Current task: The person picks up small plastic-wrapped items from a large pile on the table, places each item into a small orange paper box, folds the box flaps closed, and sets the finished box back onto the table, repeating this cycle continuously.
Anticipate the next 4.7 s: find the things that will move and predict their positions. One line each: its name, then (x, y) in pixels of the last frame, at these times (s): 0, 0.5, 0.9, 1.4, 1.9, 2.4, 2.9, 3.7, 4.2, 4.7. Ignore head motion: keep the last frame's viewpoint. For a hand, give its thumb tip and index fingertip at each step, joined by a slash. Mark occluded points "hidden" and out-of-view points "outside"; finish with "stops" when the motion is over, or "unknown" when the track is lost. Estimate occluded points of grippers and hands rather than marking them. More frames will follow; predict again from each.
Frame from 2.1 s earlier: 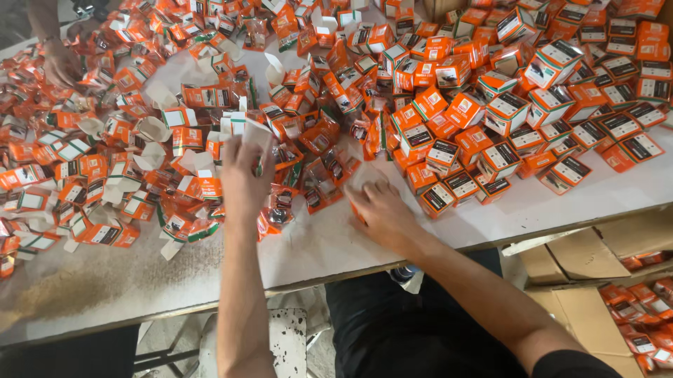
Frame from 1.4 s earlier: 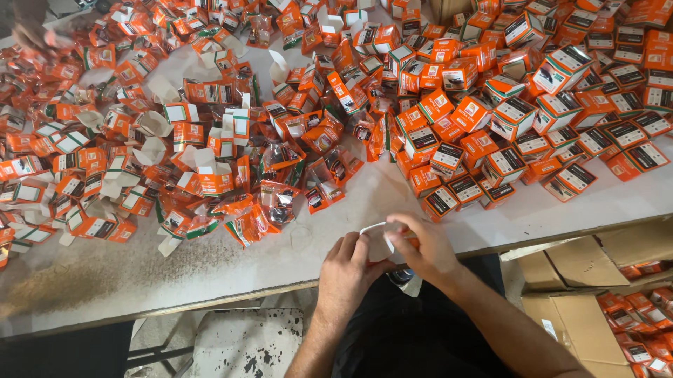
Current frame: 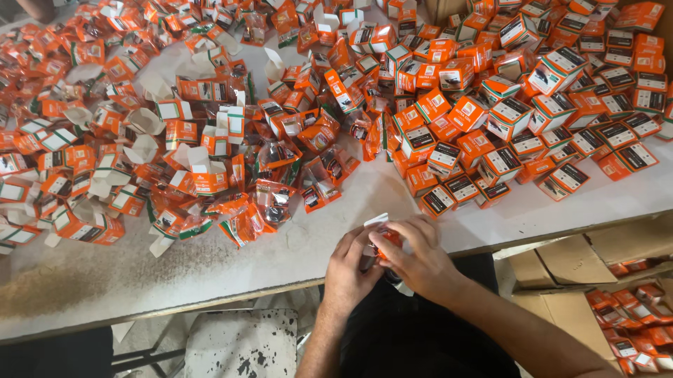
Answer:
item in orange plastic wrapper: (319, 193) (319, 193) (319, 193) (319, 193) (319, 193) (319, 193) (324, 187) (366, 210) (396, 226) hidden
left hand: (383, 261)/(370, 224) (381, 263)/(371, 234) (375, 260)/(376, 236) (378, 257)/(372, 240) (380, 258)/(360, 238) (379, 260)/(379, 244) (337, 218)/(336, 203) (351, 84)/(347, 56) (350, 260)/(360, 244) (376, 264)/(361, 243)
right hand: (383, 260)/(378, 236) (376, 254)/(379, 235) (375, 265)/(375, 229) (386, 250)/(379, 233) (386, 252)/(379, 234) (387, 262)/(381, 246) (412, 204)/(408, 186) (354, 250)/(336, 235) (376, 226)/(381, 202) (385, 222)/(383, 212)

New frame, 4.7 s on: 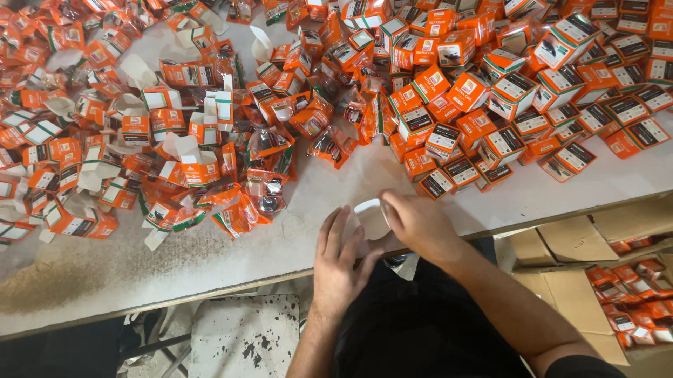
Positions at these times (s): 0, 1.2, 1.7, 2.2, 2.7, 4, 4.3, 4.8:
small orange paper box: (200, 170) (200, 170) (200, 170) (200, 170) (200, 170) (200, 170) (186, 155) (345, 206)
item in orange plastic wrapper: (266, 193) (266, 193) (266, 193) (266, 193) (266, 193) (330, 184) (349, 213) (399, 212)
left hand: (375, 250)/(359, 230) (383, 241)/(365, 216) (380, 244)/(372, 221) (377, 243)/(367, 226) (380, 243)/(351, 218) (322, 199)/(316, 180) (219, 152)/(194, 139) (351, 219)/(330, 200)
right hand: (383, 207)/(382, 197) (391, 235)/(375, 212) (399, 233)/(400, 207) (381, 243)/(369, 214) (383, 242)/(372, 220) (370, 210)/(366, 186) (341, 225)/(346, 197) (379, 208)/(381, 202)

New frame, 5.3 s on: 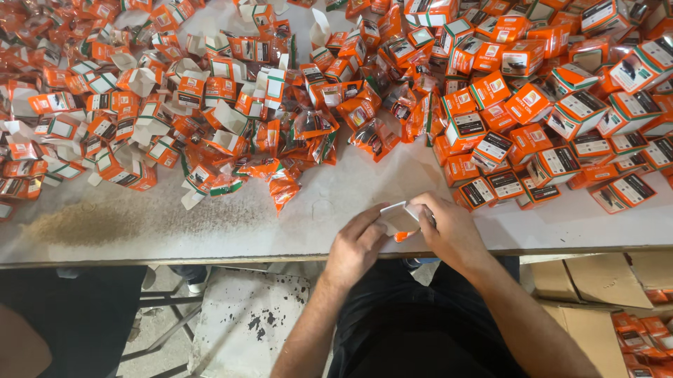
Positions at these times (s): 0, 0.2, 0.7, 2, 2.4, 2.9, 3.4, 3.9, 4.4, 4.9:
item in orange plastic wrapper: (429, 218) (422, 217) (402, 214) (405, 224) hidden hidden hidden hidden hidden hidden
left hand: (387, 238)/(384, 227) (408, 247)/(391, 230) (407, 240)/(398, 202) (402, 236)/(394, 222) (407, 236)/(396, 197) (404, 243)/(398, 215) (405, 244)/(404, 224) (396, 244)/(401, 229) (401, 256)/(402, 246) (284, 107)/(276, 82)
right hand: (418, 209)/(416, 203) (421, 208)/(418, 199) (406, 231)/(404, 207) (421, 231)/(414, 207) (419, 225)/(417, 203) (413, 240)/(407, 217) (412, 238)/(407, 220) (417, 244)/(407, 224) (421, 255)/(418, 248) (423, 130)/(433, 95)

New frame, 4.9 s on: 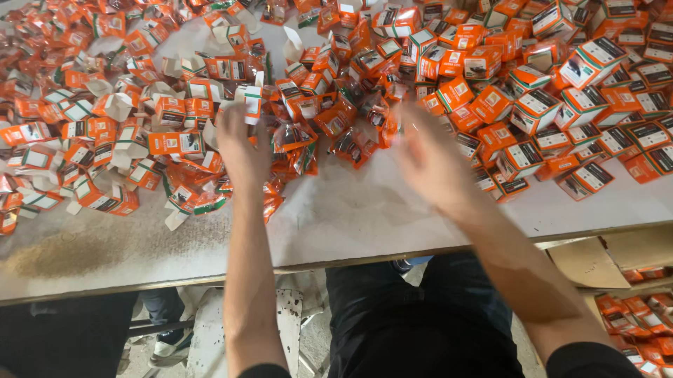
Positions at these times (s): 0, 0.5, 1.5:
small orange paper box: (224, 118) (221, 118) (384, 225)
item in orange plastic wrapper: (353, 146) (366, 211) hidden
left hand: (263, 122)/(254, 98) (247, 129)/(230, 105) (372, 244)/(371, 229)
right hand: (397, 135)/(403, 101) (355, 216)/(349, 192) (397, 216)/(402, 210)

